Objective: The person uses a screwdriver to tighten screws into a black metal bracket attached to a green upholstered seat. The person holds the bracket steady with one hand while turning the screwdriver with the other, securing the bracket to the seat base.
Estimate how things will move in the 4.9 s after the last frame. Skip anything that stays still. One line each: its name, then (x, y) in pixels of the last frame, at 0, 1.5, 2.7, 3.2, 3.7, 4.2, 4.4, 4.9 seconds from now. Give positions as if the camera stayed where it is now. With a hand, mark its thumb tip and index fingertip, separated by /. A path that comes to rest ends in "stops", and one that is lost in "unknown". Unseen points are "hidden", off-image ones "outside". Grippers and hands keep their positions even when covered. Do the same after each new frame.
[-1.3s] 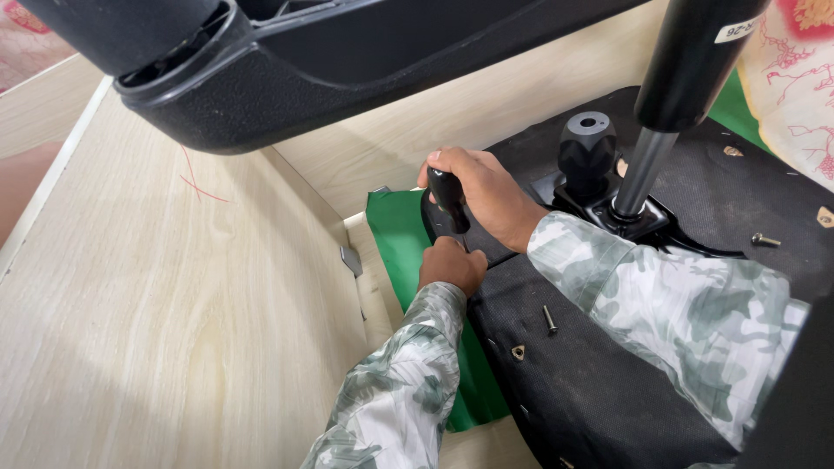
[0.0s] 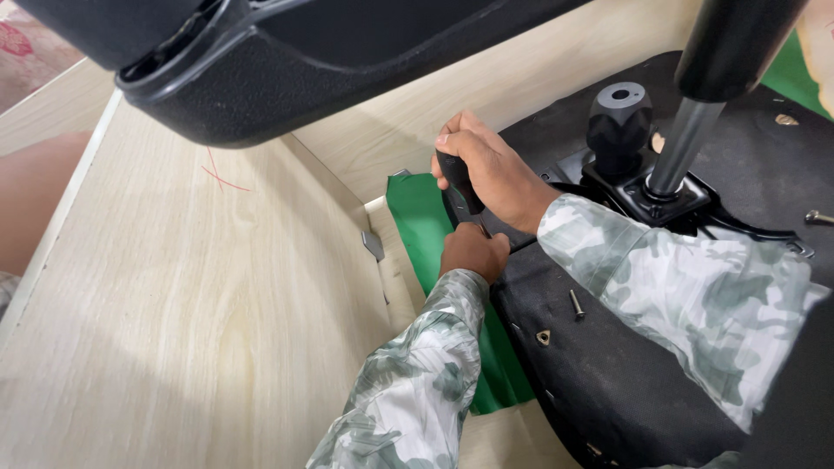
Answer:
black-handled screwdriver: (464, 189) (471, 192) (458, 206) (453, 206) (463, 194) (448, 196) (448, 197) (461, 186)
right hand: (448, 138)/(442, 151) (457, 135)/(442, 155) (435, 158)/(432, 177) (430, 162)/(438, 175) (451, 136)/(433, 164) (434, 157)/(435, 168) (431, 162)/(435, 168) (451, 139)/(438, 146)

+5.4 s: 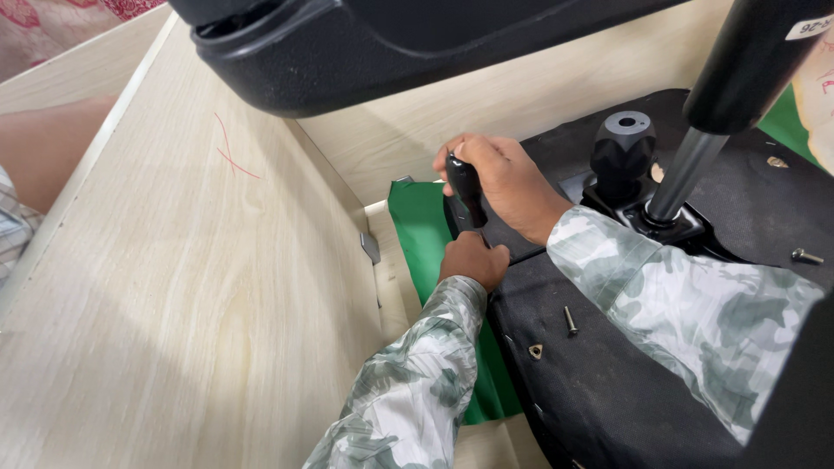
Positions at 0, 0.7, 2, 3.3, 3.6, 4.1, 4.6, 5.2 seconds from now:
black-handled screwdriver: (469, 195) (476, 195) (491, 183) (477, 195) (484, 192) (477, 188) (470, 197) (471, 193)
left hand: (499, 251)/(484, 248) (502, 251)/(482, 249) (472, 245)/(471, 250) (479, 244)/(482, 251) (489, 249)/(486, 253) (487, 250)/(482, 253) (488, 247)/(478, 248) (478, 245)/(480, 250)
right hand: (464, 144)/(438, 172) (467, 148)/(459, 159) (495, 119)/(470, 152) (460, 144)/(457, 160) (469, 146)/(462, 167) (469, 135)/(446, 159) (456, 148)/(452, 171) (457, 145)/(451, 164)

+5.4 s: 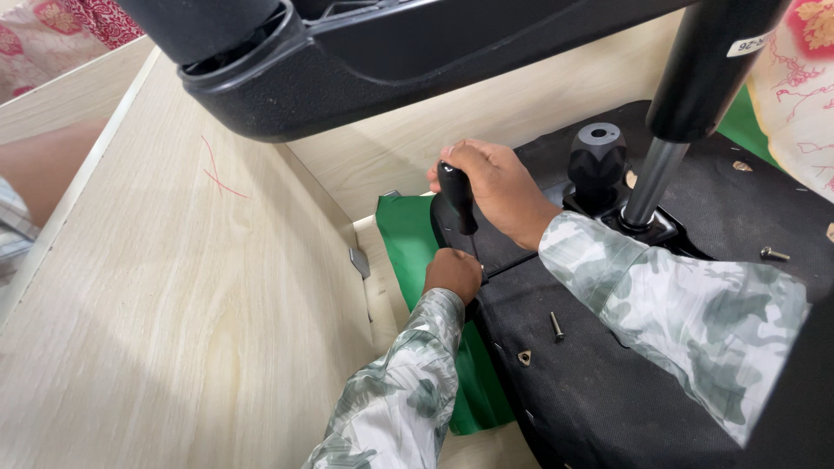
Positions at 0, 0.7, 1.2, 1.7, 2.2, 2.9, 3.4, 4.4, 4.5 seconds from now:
right hand: (452, 146)/(434, 176) (450, 158)/(447, 171) (444, 161)/(427, 179) (449, 154)/(427, 177) (451, 156)/(432, 179) (460, 145)/(444, 166) (453, 151)/(447, 166) (459, 146)/(447, 171) (464, 149)/(449, 176)

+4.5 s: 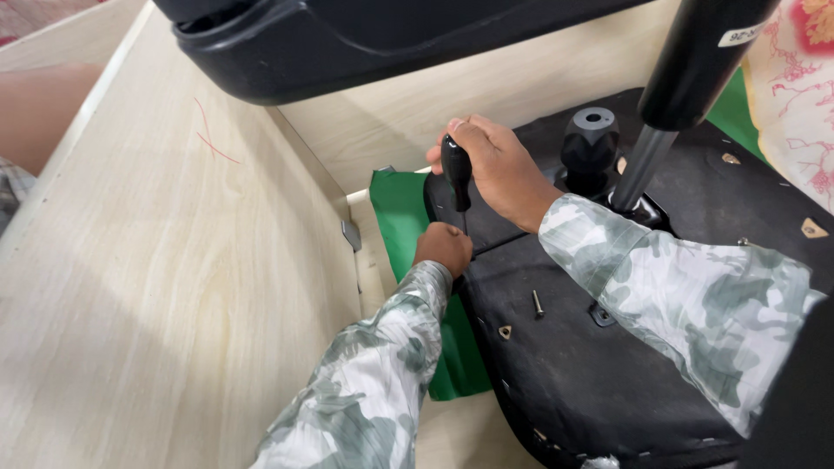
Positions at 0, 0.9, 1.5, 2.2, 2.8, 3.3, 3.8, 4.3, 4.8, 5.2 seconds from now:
right hand: (457, 121)/(440, 150) (443, 130)/(441, 141) (432, 144)/(429, 149) (480, 120)/(455, 139) (451, 123)/(426, 157) (434, 126)/(416, 159) (447, 124)/(439, 138) (436, 137)/(420, 154) (439, 128)/(417, 157) (440, 129)/(420, 158)

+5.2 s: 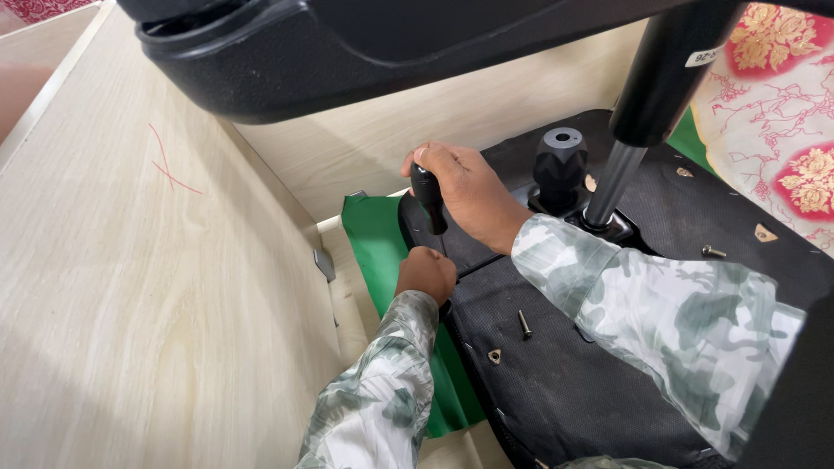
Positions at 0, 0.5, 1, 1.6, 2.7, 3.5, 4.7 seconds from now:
right hand: (425, 151)/(405, 180) (424, 149)/(407, 181) (427, 136)/(411, 171) (414, 157)/(395, 184) (420, 151)/(402, 181) (403, 175)/(404, 184) (423, 147)/(415, 173)

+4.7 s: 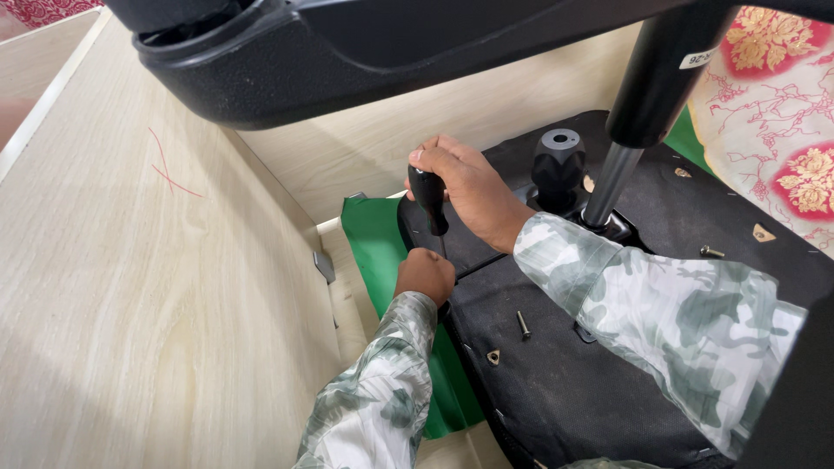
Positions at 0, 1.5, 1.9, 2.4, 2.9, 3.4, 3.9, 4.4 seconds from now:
right hand: (419, 149)/(411, 175) (412, 164)/(400, 181) (419, 155)/(400, 181) (418, 154)/(396, 179) (410, 152)/(389, 184) (416, 151)/(405, 173) stops

